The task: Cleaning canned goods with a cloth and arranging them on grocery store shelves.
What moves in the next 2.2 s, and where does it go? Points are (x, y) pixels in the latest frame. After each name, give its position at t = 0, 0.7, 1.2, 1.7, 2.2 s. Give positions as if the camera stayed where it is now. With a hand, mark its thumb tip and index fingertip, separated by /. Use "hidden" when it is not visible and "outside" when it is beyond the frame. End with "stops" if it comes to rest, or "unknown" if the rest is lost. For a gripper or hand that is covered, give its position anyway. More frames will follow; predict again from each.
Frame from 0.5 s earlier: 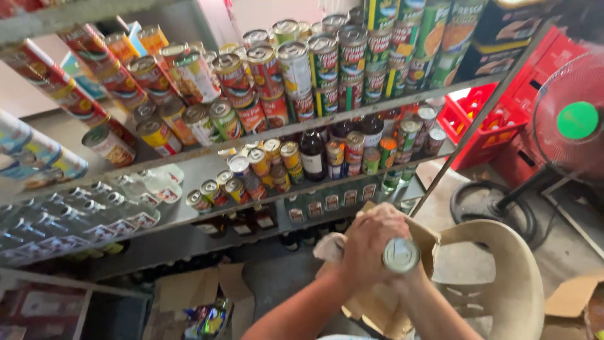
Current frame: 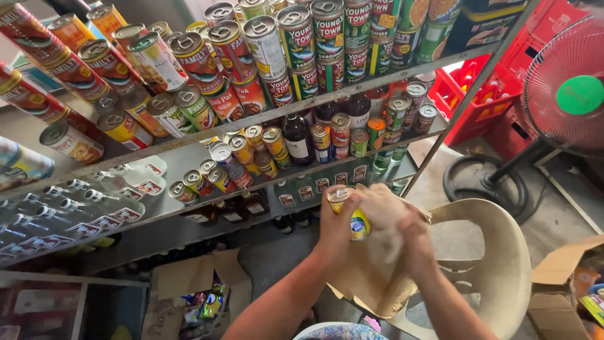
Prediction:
yellow pull-tab can: (349, 213) (371, 237) (366, 239) (363, 244) (387, 240)
beige cleaning cloth: (385, 222) (386, 210) (404, 220) (376, 232) (389, 274)
left hand: (358, 201)/(351, 192) (357, 202)/(380, 215) (349, 209)/(380, 223) (360, 233)/(356, 226) (409, 246)/(381, 218)
right hand: (411, 213)/(383, 204) (399, 192)/(382, 193) (423, 197)/(396, 207) (381, 217)/(362, 221) (387, 234)/(375, 238)

